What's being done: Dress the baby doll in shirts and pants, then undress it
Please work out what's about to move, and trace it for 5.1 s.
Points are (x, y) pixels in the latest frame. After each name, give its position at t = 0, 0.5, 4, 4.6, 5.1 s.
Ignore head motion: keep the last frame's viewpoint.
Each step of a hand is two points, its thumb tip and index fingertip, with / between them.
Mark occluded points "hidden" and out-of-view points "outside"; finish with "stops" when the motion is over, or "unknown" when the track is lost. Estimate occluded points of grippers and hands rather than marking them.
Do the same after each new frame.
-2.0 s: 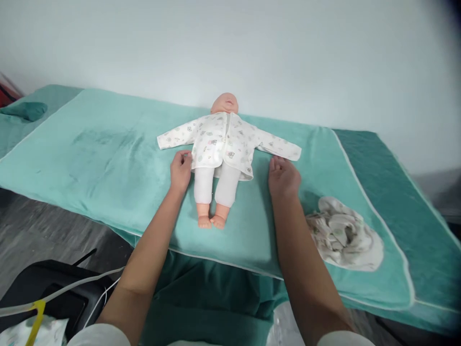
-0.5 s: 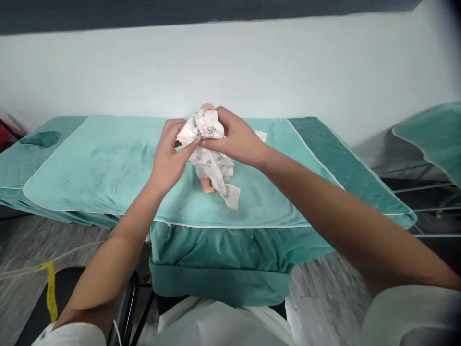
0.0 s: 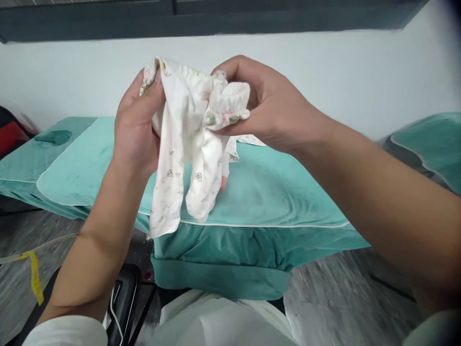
white printed baby pants: (191, 130) (198, 149) (212, 162) (210, 160) (215, 170)
left hand: (168, 76)/(171, 79) (175, 110)/(182, 109) (208, 150)/(207, 135) (215, 149)/(212, 143) (210, 139)/(214, 139)
right hand: (209, 138)/(213, 89) (228, 122)/(236, 109) (232, 130)/(216, 144) (214, 154)/(213, 154) (222, 160)/(214, 153)

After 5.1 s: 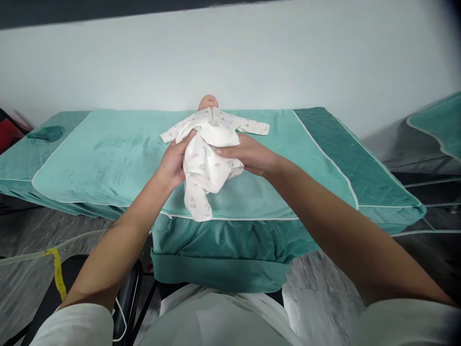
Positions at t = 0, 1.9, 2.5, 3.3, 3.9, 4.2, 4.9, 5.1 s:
left hand: (201, 129)/(207, 129) (219, 145)/(216, 143) (212, 133)/(209, 135) (208, 142)/(207, 146) (204, 147)/(205, 150) (200, 146)/(201, 151) (202, 151)/(203, 151) (199, 147)/(200, 150)

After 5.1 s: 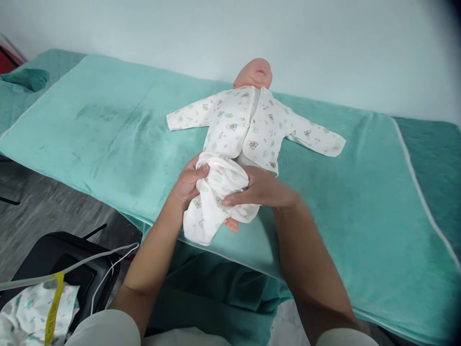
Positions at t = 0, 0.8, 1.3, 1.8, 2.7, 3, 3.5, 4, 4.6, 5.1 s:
white printed baby pants: (219, 194) (233, 193) (222, 192) (231, 194) (233, 194) (225, 192) (228, 189) (227, 189) (228, 194) (224, 218)
left hand: (212, 165)/(214, 161) (227, 195)/(232, 167) (219, 171)/(219, 160) (226, 189)/(224, 178) (227, 195)/(225, 185) (223, 181)/(224, 171) (225, 184)/(228, 171) (225, 183)/(227, 171) (228, 186)/(224, 170) (212, 221)/(213, 205)
right hand: (220, 201)/(220, 189) (230, 164)/(240, 167) (222, 189)/(222, 182) (226, 177)/(232, 173) (231, 182)/(229, 175) (222, 200)/(224, 190) (224, 185)/(220, 171) (224, 191)/(221, 178) (223, 188)/(224, 184) (224, 195)/(227, 193)

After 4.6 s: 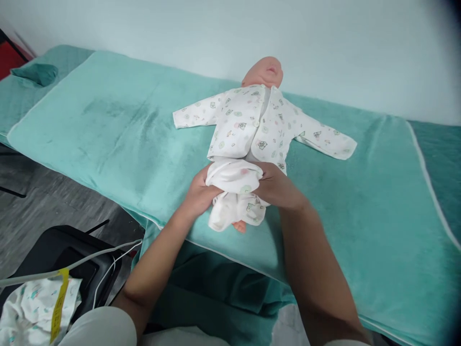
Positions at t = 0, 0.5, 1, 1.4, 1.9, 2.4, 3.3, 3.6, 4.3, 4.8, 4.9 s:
white printed baby pants: (235, 193) (234, 214) (228, 214) (229, 214) (228, 208) (230, 203) (227, 184) (226, 178) (225, 180) (231, 185) (231, 185)
left hand: (236, 185)/(231, 169) (219, 220)/(220, 204) (210, 226)/(209, 223) (208, 225)/(210, 215) (205, 212)/(205, 212) (203, 194)/(204, 193) (213, 144)/(203, 159) (218, 135)/(205, 152) (205, 129)/(206, 151) (219, 148)/(217, 148) (220, 152)/(219, 147)
right hand: (230, 187)/(231, 183) (230, 194)/(233, 192) (228, 198)/(236, 196) (227, 196)/(235, 197) (222, 199)/(233, 197) (228, 201)/(225, 195) (224, 188)/(229, 187) (228, 180)/(229, 177) (229, 176)/(235, 168) (267, 167)/(271, 165) (266, 166)/(272, 161)

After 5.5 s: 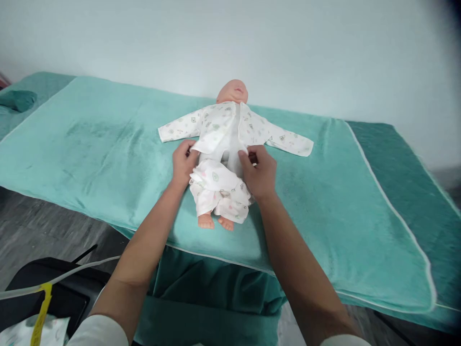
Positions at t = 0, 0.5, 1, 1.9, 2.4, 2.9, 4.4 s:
white printed baby shirt: (232, 130) (233, 139) (231, 138) (237, 135) stops
left hand: (197, 146)/(196, 150) (178, 152)/(170, 140) (173, 130)/(173, 136) (201, 179)/(204, 172) (200, 184)/(200, 183) (204, 187)/(209, 183) (209, 167)/(199, 165)
right hand: (242, 151)/(245, 156) (301, 170)/(309, 172) (256, 177)/(257, 179) (245, 186)/(248, 185) (245, 190)/(246, 189) (248, 174)/(252, 173) (256, 172)/(254, 170)

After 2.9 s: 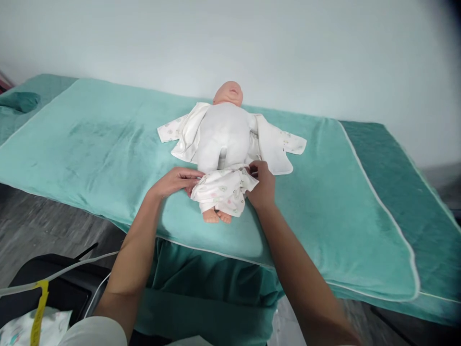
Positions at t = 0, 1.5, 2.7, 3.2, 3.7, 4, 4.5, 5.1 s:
white printed baby pants: (222, 190) (220, 184) (223, 173) (221, 176) stops
left hand: (202, 183)/(207, 179) (206, 164)/(197, 162) (199, 142)/(192, 150) (199, 145)/(201, 145) (198, 148)/(196, 151) (200, 147)/(198, 151) (197, 159)/(200, 148) (201, 158)/(200, 149)
right hand: (243, 170)/(247, 170) (251, 169)/(249, 167) (254, 142)/(256, 144) (241, 158)/(245, 155) (241, 156)/(245, 158) (242, 155)/(245, 151) unknown

